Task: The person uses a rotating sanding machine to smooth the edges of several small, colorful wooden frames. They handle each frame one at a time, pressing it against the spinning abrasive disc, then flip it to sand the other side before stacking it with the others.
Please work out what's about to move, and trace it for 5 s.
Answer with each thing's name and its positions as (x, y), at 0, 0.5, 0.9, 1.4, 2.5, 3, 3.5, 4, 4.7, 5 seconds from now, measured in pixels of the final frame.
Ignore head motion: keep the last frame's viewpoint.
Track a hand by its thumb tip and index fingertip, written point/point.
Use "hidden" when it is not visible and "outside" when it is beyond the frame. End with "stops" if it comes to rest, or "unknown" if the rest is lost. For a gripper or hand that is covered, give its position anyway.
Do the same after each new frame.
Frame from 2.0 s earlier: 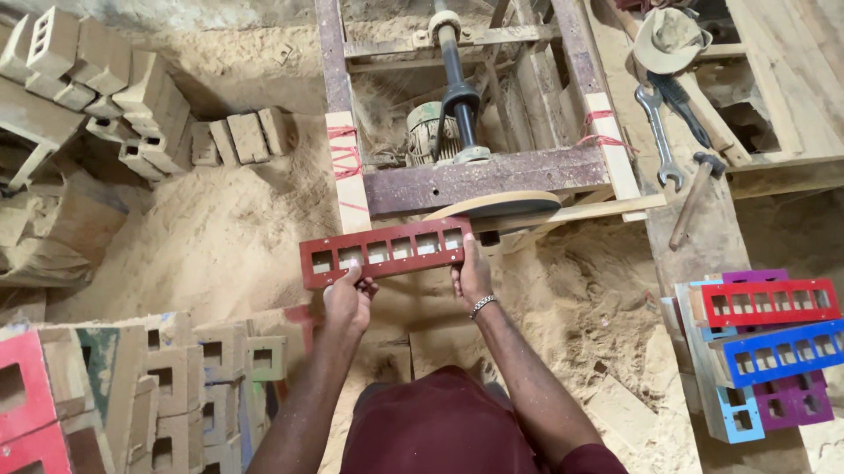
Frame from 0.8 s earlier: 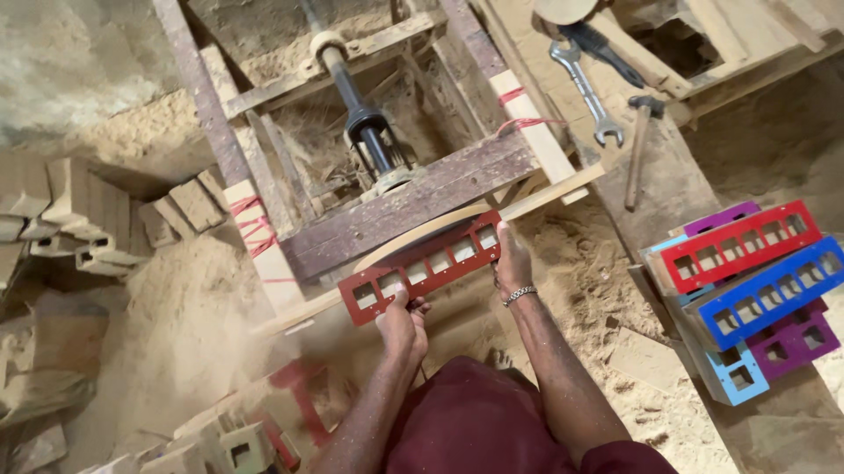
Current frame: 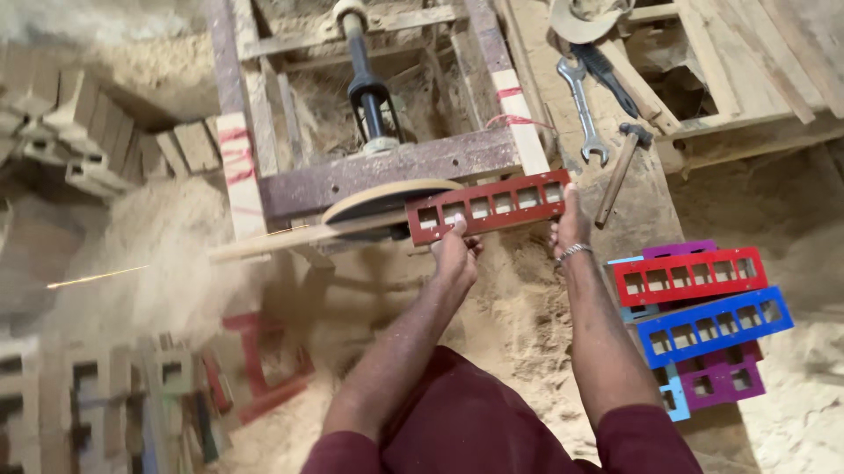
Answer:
dark red wooden frame: (489, 207) (412, 297) (342, 257) (349, 249) (459, 214) (499, 202) (507, 304) (440, 332) (421, 327) (401, 319)
left hand: (459, 224)/(463, 230) (363, 321)/(363, 301) (317, 274)/(322, 277) (325, 267)/(334, 269) (435, 230)/(439, 234) (475, 211)/(478, 218) (447, 325)/(443, 299) (376, 366)/(342, 332) (405, 337)/(405, 309) (377, 287)/(391, 290)
right hand: (574, 187)/(555, 200) (519, 305)/(488, 280) (422, 234)/(414, 254) (432, 222)/(422, 244) (543, 185)/(527, 195) (582, 173)/(567, 191) (594, 317)/(584, 273) (493, 341)/(512, 313) (423, 327)/(455, 277) (407, 275)/(397, 279)

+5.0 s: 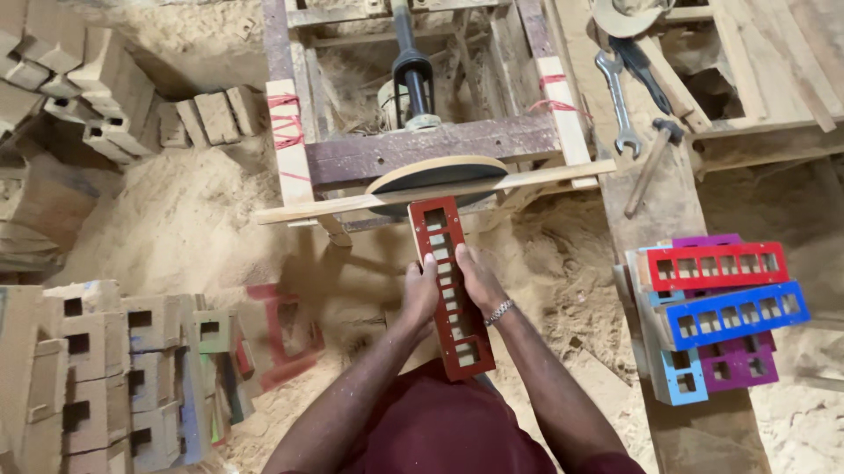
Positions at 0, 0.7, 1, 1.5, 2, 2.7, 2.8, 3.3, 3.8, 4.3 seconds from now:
dark red wooden frame: (450, 287) (430, 271) (460, 264) (500, 257) (531, 250) (438, 271) (437, 269) (449, 268) (500, 260) (512, 290)
left hand: (429, 254)/(439, 259) (410, 235)/(421, 239) (441, 232)/(447, 237) (483, 225)/(486, 234) (527, 236)/(519, 225) (420, 239)/(430, 247) (420, 236)/(427, 244) (431, 234)/(435, 241) (486, 226)/(487, 235) (485, 280)/(480, 271)
right hand: (462, 244)/(446, 250) (435, 225)/(433, 242) (468, 222)/(458, 236) (510, 215)/(499, 229) (554, 233)/(539, 224) (447, 228)/(437, 246) (443, 223)/(436, 246) (458, 226)/(451, 245) (513, 220)/(501, 233) (509, 263)/(520, 266)

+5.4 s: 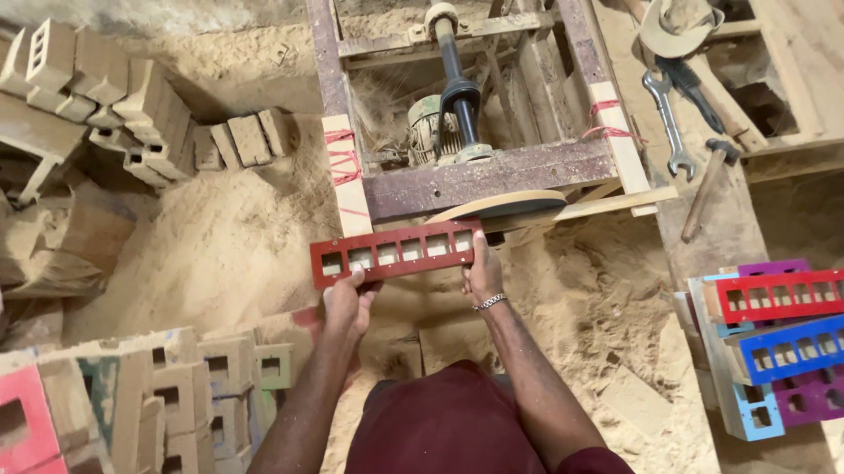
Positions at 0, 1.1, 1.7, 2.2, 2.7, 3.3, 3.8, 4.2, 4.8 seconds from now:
dark red wooden frame: (397, 253) (503, 233) (556, 219) (583, 242) (574, 327) (436, 247) (478, 237) (517, 227) (564, 218)
left hand: (359, 270)/(359, 261) (469, 254)/(469, 253) (523, 236)/(519, 237) (538, 266)/(533, 260) (507, 347)/(496, 316) (398, 265)/(402, 261) (443, 257)/(442, 254) (482, 247)/(477, 243) (532, 240)/(529, 242)
right hand: (482, 232)/(467, 257) (589, 212)/(571, 234) (644, 195)/(620, 209) (684, 233)/(653, 233) (684, 349)/(640, 295) (516, 228)/(504, 249) (560, 216)/(548, 234) (598, 204)/(586, 223) (643, 198)/(625, 209)

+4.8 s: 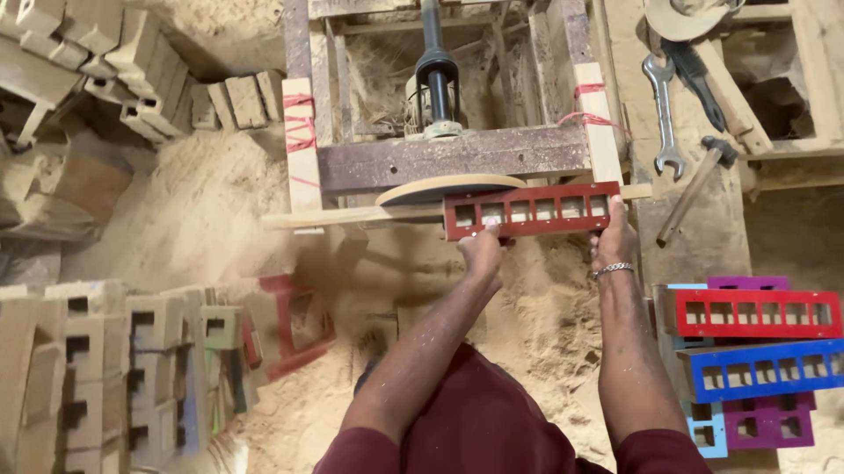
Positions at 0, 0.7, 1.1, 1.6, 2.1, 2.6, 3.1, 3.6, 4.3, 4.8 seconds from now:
dark red wooden frame: (531, 211) (527, 332) (460, 329) (435, 286) (456, 285) (500, 284) (528, 286) (507, 347) (451, 342) (441, 290)
left hand: (492, 229)/(492, 232) (473, 352)/(452, 304) (444, 299)/(453, 301) (415, 248)/(427, 258) (439, 246)/(450, 256) (484, 247)/(492, 259) (520, 263)/(521, 263) (482, 371)/(478, 324) (382, 332)/(411, 324) (375, 299)/(395, 295)
right hand: (619, 199)/(600, 210) (542, 334)/(563, 314) (484, 287)/(473, 280) (445, 238)/(433, 254) (469, 238)/(456, 249) (516, 236)/(504, 238) (551, 250)/(535, 261) (514, 367)/(515, 331) (381, 368)/(380, 340) (500, 323)/(495, 306)

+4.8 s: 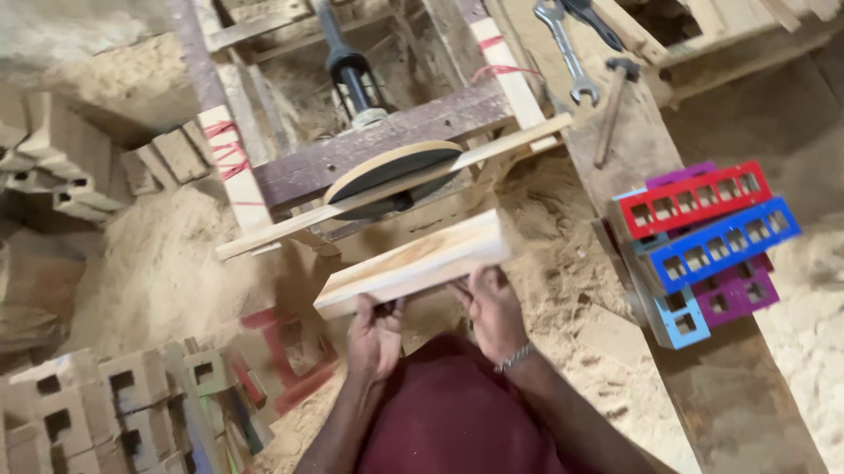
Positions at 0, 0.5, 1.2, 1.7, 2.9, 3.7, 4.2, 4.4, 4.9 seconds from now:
dark red wooden frame: (413, 265) (359, 220) (380, 184) (466, 164) (739, 292) hidden hidden hidden hidden
left hand: (356, 294)/(374, 285) (325, 233)/(338, 225) (356, 199)/(368, 208) (438, 168)/(443, 172) (602, 225)/(596, 190) (469, 277)/(443, 242) outside outside (368, 430)/(341, 451)
right hand: (471, 273)/(465, 263) (442, 191)/(427, 192) (458, 162)/(452, 172) (533, 139)/(524, 146) (633, 320)/(647, 316) (523, 293)/(527, 277) (429, 322)/(424, 298) (420, 333)/(413, 309) (391, 441)/(358, 401)

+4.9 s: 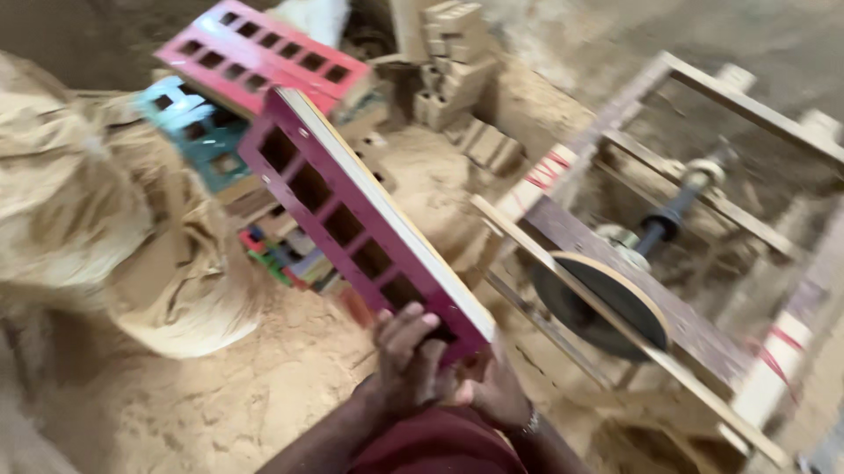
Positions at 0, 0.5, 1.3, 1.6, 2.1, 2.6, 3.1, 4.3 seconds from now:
purple wooden frame with six openings: (365, 226) (495, 355) (495, 263) (488, 246) (495, 249) (532, 274) (563, 299) (637, 358)
left hand: (457, 351)/(441, 337) (440, 321)/(444, 306) (461, 251)/(457, 250) (453, 237)/(452, 237) (459, 241)/(459, 244) (492, 264)/(492, 267) (517, 287)/(516, 288) (597, 343)/(552, 336)
right hand: (455, 374)/(451, 335) (538, 428)/(537, 392) (561, 317)/(540, 310) (552, 294)/(523, 294) (564, 296)/(542, 303) (601, 328)/(582, 324) (636, 351)/(611, 348) (722, 417)/(693, 413)

